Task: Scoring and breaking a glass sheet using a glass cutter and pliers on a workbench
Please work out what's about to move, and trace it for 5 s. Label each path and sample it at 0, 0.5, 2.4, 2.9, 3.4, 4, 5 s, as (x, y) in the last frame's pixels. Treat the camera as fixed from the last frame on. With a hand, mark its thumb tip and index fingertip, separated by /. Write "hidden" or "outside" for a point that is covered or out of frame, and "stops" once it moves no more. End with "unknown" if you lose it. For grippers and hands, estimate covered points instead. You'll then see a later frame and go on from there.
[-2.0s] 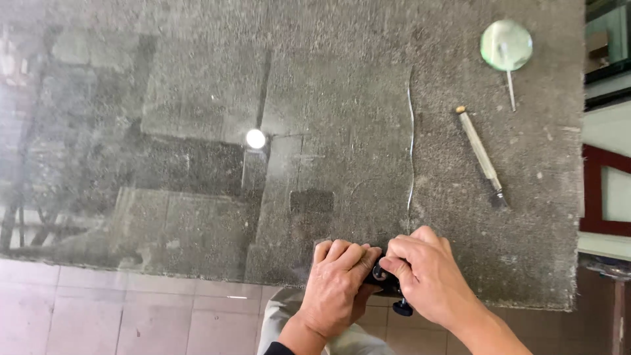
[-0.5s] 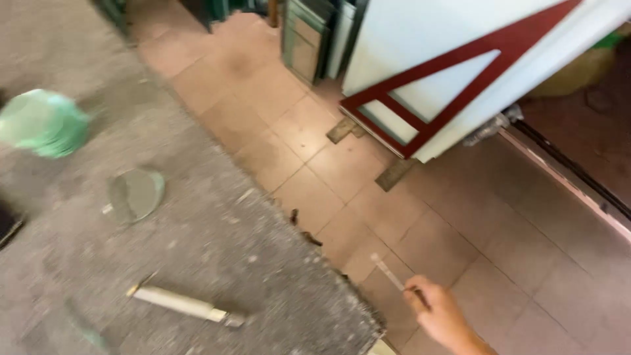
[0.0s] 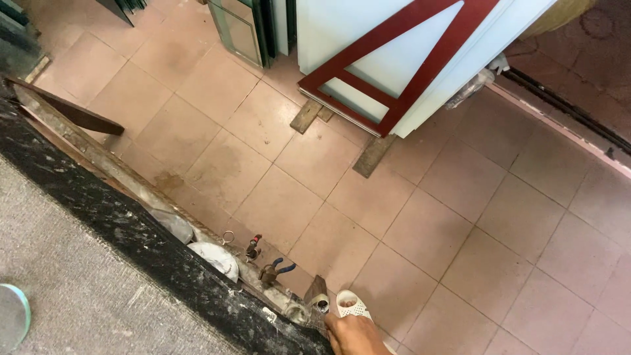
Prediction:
right hand: (334, 331)/(331, 331) (332, 305)/(329, 309) unknown

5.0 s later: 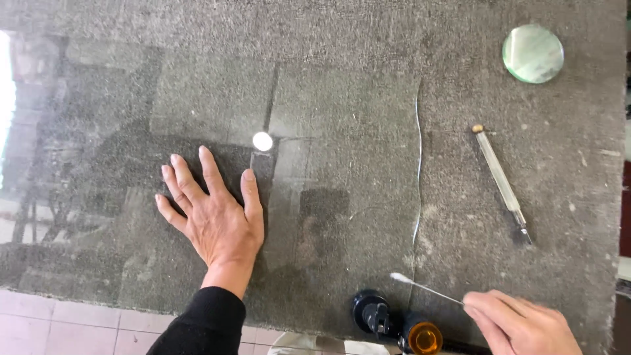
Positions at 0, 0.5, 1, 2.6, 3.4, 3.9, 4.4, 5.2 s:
black circle glass cutter with orange knob: (404, 328) (404, 328) (404, 328) (404, 328) (354, 325) (303, 335) (296, 353) (358, 288)
long cotton swab: (429, 289) (488, 188) (545, 92) hidden hidden (538, 95) stops
left hand: (248, 174)/(201, 151) (251, 179)/(203, 152) (242, 180)/(197, 155) (254, 165)/(209, 145) (245, 171)/(197, 147) (208, 195)/(174, 159) (212, 196)/(169, 156) (215, 197)/(173, 157)
right hand: (473, 309)/(471, 302) (487, 243)/(492, 246) (553, 122)/(557, 131) unknown

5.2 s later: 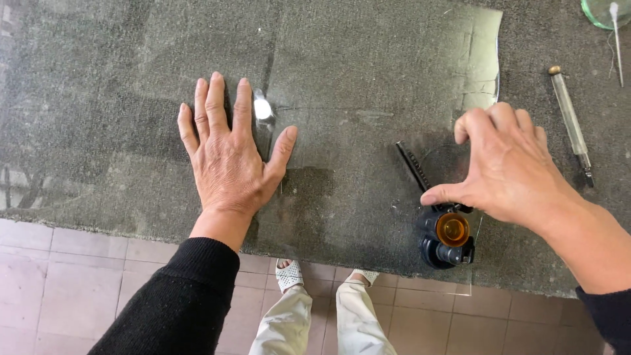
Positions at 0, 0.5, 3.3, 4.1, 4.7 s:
black circle glass cutter with orange knob: (446, 229) (473, 238) hidden (305, 37) (305, 46)
pen-style glass cutter with brass end: (572, 125) (572, 125) (572, 125) (486, 263) (455, 283)
left hand: (293, 130)/(245, 83) (293, 132)/(245, 82) (474, 224)/(476, 219) (304, 63)/(265, 55) (304, 158)/(254, 115)
right hand: (425, 209)/(464, 144) (489, 218)/(553, 189) (494, 217)/(490, 214) (495, 281)/(490, 271) (458, 309)/(461, 298)

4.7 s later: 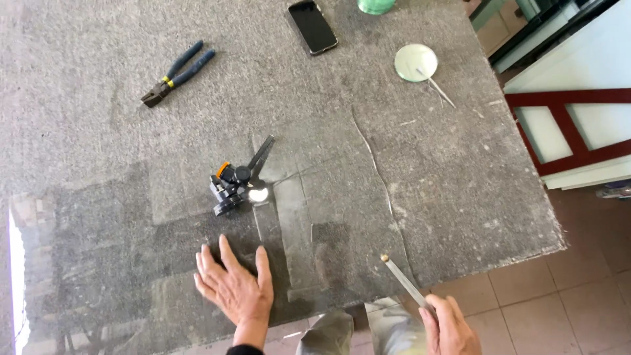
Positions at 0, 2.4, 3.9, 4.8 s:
black circle glass cutter with orange knob: (235, 183) (217, 80) (221, 82) (221, 82)
pen-style glass cutter with brass end: (412, 290) (458, 198) (346, 116) (340, 123)
left hand: (262, 249)/(220, 237) (206, 82)/(192, 86) (199, 169)/(161, 163) (199, 168)/(162, 162)
right hand: (423, 309)/(425, 299) (459, 199)/(466, 201) (318, 119)/(317, 118) (312, 117)/(315, 121)

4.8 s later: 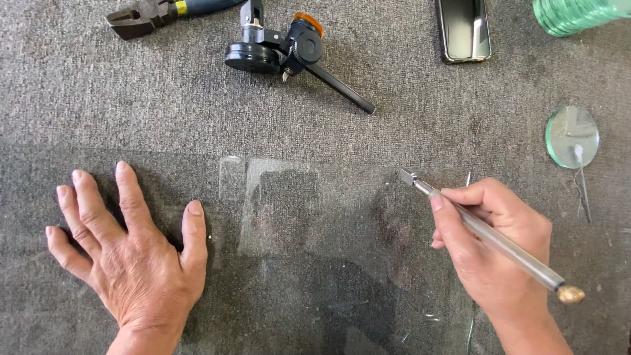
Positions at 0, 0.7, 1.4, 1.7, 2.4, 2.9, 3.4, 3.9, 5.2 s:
pen-style glass cutter with brass end: (488, 235) (486, 224) (469, 232) (466, 238) (470, 266) (473, 292) (471, 325) (468, 353) outside
right hand: (437, 196)/(440, 206) (434, 187)/(437, 208) (428, 191)/(436, 218) (424, 197)/(434, 225) (426, 223)/(435, 251) (429, 250)/(440, 276) (431, 280)/(442, 309) (428, 300)/(436, 328) outside

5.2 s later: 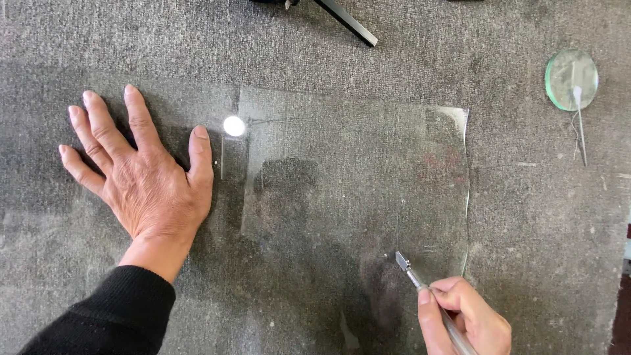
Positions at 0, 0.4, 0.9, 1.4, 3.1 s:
pen-style glass cutter with brass end: (451, 327) (442, 348) outside outside outside
left hand: (200, 131)/(129, 92) (204, 131)/(132, 92) (204, 131)/(133, 93) (204, 132)/(135, 94) (308, 341)/outside
right hand: (425, 287)/(436, 323) (421, 313)/(423, 341) (421, 337)/outside outside (387, 354)/outside

